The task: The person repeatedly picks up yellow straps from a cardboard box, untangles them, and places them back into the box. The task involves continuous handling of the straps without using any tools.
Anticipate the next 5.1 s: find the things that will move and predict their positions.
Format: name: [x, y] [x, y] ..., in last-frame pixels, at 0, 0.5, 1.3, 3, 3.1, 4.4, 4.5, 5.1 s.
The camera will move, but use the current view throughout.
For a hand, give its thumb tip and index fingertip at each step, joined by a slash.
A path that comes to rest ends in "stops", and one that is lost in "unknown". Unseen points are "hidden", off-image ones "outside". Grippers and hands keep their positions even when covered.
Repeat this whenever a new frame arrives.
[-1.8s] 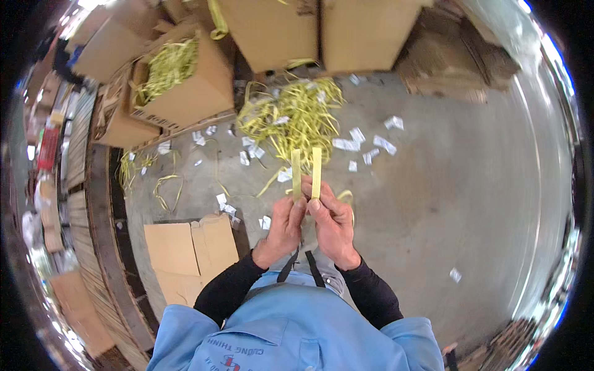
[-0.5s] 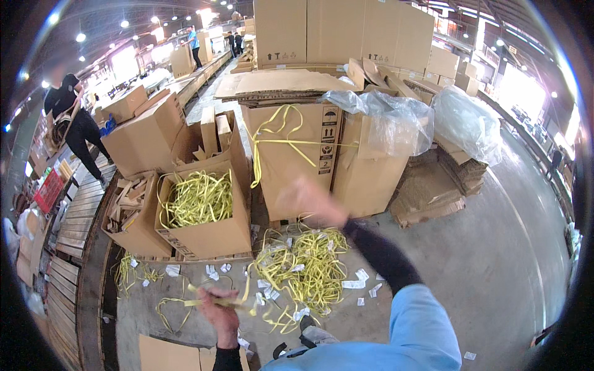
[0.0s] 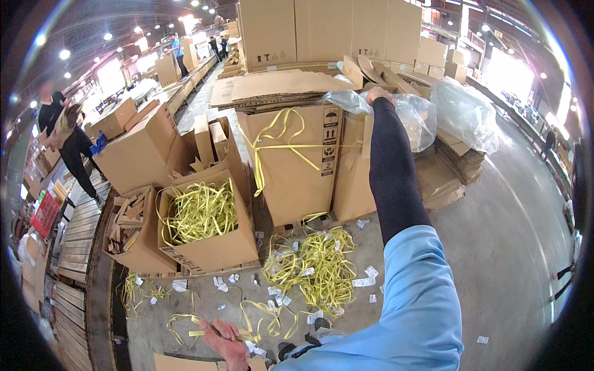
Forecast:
long yellow strap: [221, 334] [212, 327] [207, 316] [226, 337] [227, 339] [249, 324] [246, 327] [249, 331]
left hand: [198, 322]/[219, 333] [191, 322]/[198, 311] [211, 313]/[208, 297] [222, 336]/[230, 330] [229, 344]/[231, 336] [250, 355]/[242, 352] [250, 350]/[237, 351] [256, 367]/[243, 361]
right hand: [372, 101]/[376, 97] [247, 192]/[239, 183] [226, 329]/[214, 318] [239, 338]/[236, 341] [241, 343]/[239, 348] [247, 339]/[229, 327] [244, 336]/[229, 330] [253, 335]/[256, 331]

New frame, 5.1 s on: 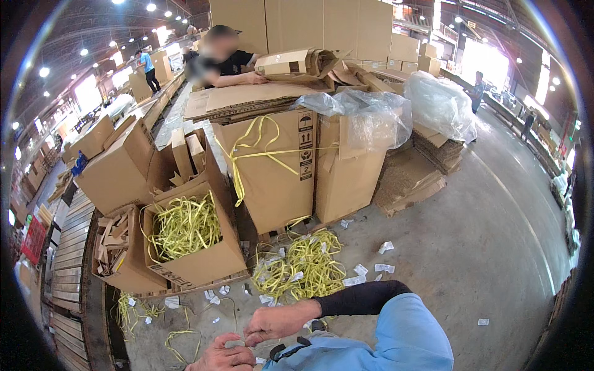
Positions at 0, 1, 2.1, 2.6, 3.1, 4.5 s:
long yellow strap: [244, 341] [243, 345] [248, 337] [223, 304] [219, 312] [239, 337]
left hand: outside outside outside/[243, 368] [232, 322]/[224, 322] [226, 324]/[232, 323] [241, 345]/[242, 349]
right hand: [249, 346]/[251, 341] [247, 343]/[251, 346] [251, 332]/[245, 332] [234, 311]/[228, 307] [228, 322]/[224, 318] [241, 331]/[250, 341]

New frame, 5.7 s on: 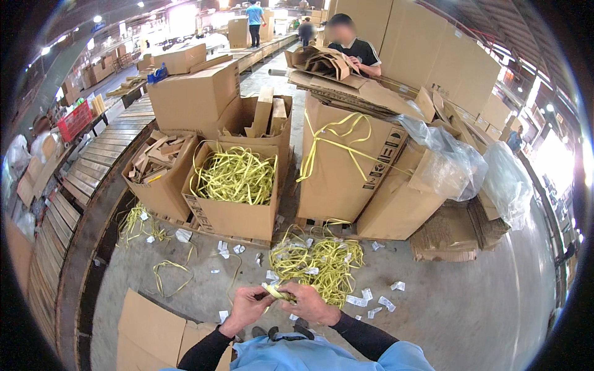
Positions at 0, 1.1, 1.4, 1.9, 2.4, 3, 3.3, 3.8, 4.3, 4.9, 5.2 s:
long yellow strap: [275, 292] [280, 305] [274, 296] [274, 298] [279, 303] [273, 265] [283, 266] [271, 345] [266, 262] [289, 346] [305, 227]
left hand: [272, 298]/[273, 297] [265, 318]/[266, 302] [275, 284]/[287, 287] [279, 285]/[288, 295] [260, 320]/[261, 310] [266, 291]/[259, 266] [257, 285]/[256, 273] [231, 355]/[230, 353] [233, 255]/[228, 254] [229, 347]/[219, 347] [291, 302]/[248, 244]
right hand: [282, 303]/[279, 290] [291, 309]/[281, 298] [285, 297]/[273, 287] [288, 299]/[285, 287] [299, 310]/[297, 297] [283, 274]/[289, 261] [283, 278]/[285, 269] [302, 349]/[309, 342] [268, 258]/[266, 280] [330, 348]/[327, 343] [313, 254]/[299, 263]

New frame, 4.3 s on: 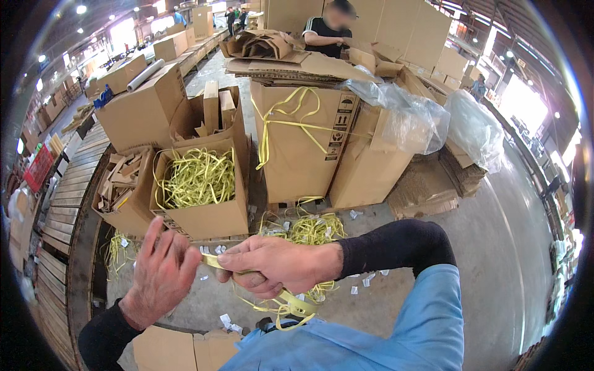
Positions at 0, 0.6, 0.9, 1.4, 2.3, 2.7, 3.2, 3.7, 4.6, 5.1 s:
long yellow strap: [223, 264] [266, 346] [248, 221] [284, 211] [212, 222] [263, 215] [238, 245] [361, 224] [331, 234] [250, 244]
left hand: [193, 264]/[186, 264] [214, 356]/[203, 359] [259, 300]/[198, 251] [182, 263]/[181, 260] [200, 246]/[198, 242] [171, 301]/[168, 302] [230, 270]/[228, 270] [156, 293]/[152, 293] [199, 302]/[195, 304] [240, 276]/[239, 276]
right hand: [220, 261]/[225, 284] [303, 343]/[303, 337] [262, 248]/[252, 259] [420, 137]/[415, 135] [206, 248]/[208, 245] [326, 196]/[328, 204] [244, 270]/[242, 259] [398, 207]/[399, 217] [359, 239]/[352, 233] [247, 267]/[242, 257]

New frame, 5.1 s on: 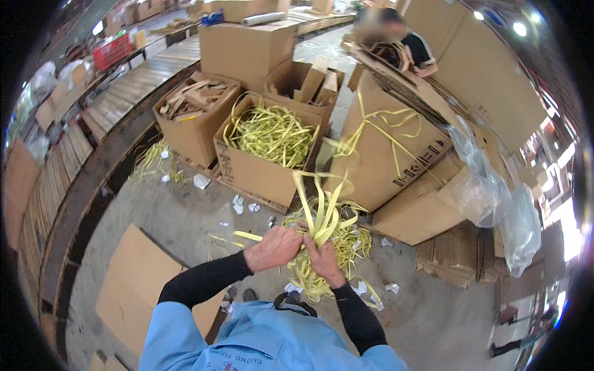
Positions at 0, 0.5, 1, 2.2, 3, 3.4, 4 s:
long yellow strap: [318, 221] [359, 219] [336, 198] [265, 49] [272, 140] [269, 143] hidden
left hand: [290, 244]/[289, 244] [188, 212]/[187, 210] [225, 190]/[222, 195] [214, 134]/[204, 128] [268, 163]/[271, 159] [260, 167]/[266, 162] [227, 143]/[233, 146]
right hand: [305, 239]/[304, 228] [424, 222]/[424, 219] [370, 203]/[367, 190] [269, 56]/[269, 58] [282, 158]/[288, 157] [274, 152]/[288, 149] [303, 242]/[305, 250]

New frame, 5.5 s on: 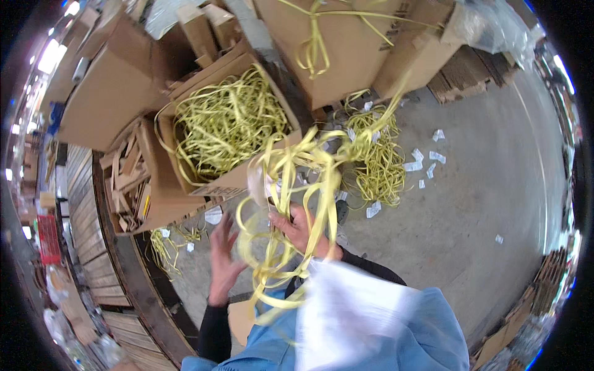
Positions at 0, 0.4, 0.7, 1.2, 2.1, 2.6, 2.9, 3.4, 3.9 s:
tangled bunch of yellow straps: [292, 199] [228, 210] [216, 251] [259, 248] [318, 231] [357, 209] [332, 230] [273, 226] [212, 291]
white paper label: [351, 313] [180, 172] [262, 150] [285, 125] [260, 210] [277, 153] [340, 141] hidden hidden
left hand: [254, 260]/[226, 219] [166, 226]/[173, 217] [159, 266]/[170, 255] [238, 282]/[234, 280] [249, 206]/[258, 209] [286, 204]/[280, 194] [302, 194]/[313, 197] [98, 234]/[108, 241] unknown
right hand: [270, 220]/[275, 217] [320, 202]/[314, 185] [294, 222]/[285, 195] [314, 199]/[282, 182] [305, 252]/[306, 245] [361, 253]/[361, 244] [321, 291]/[313, 284] [437, 202]/[436, 192] [380, 200]/[376, 183]

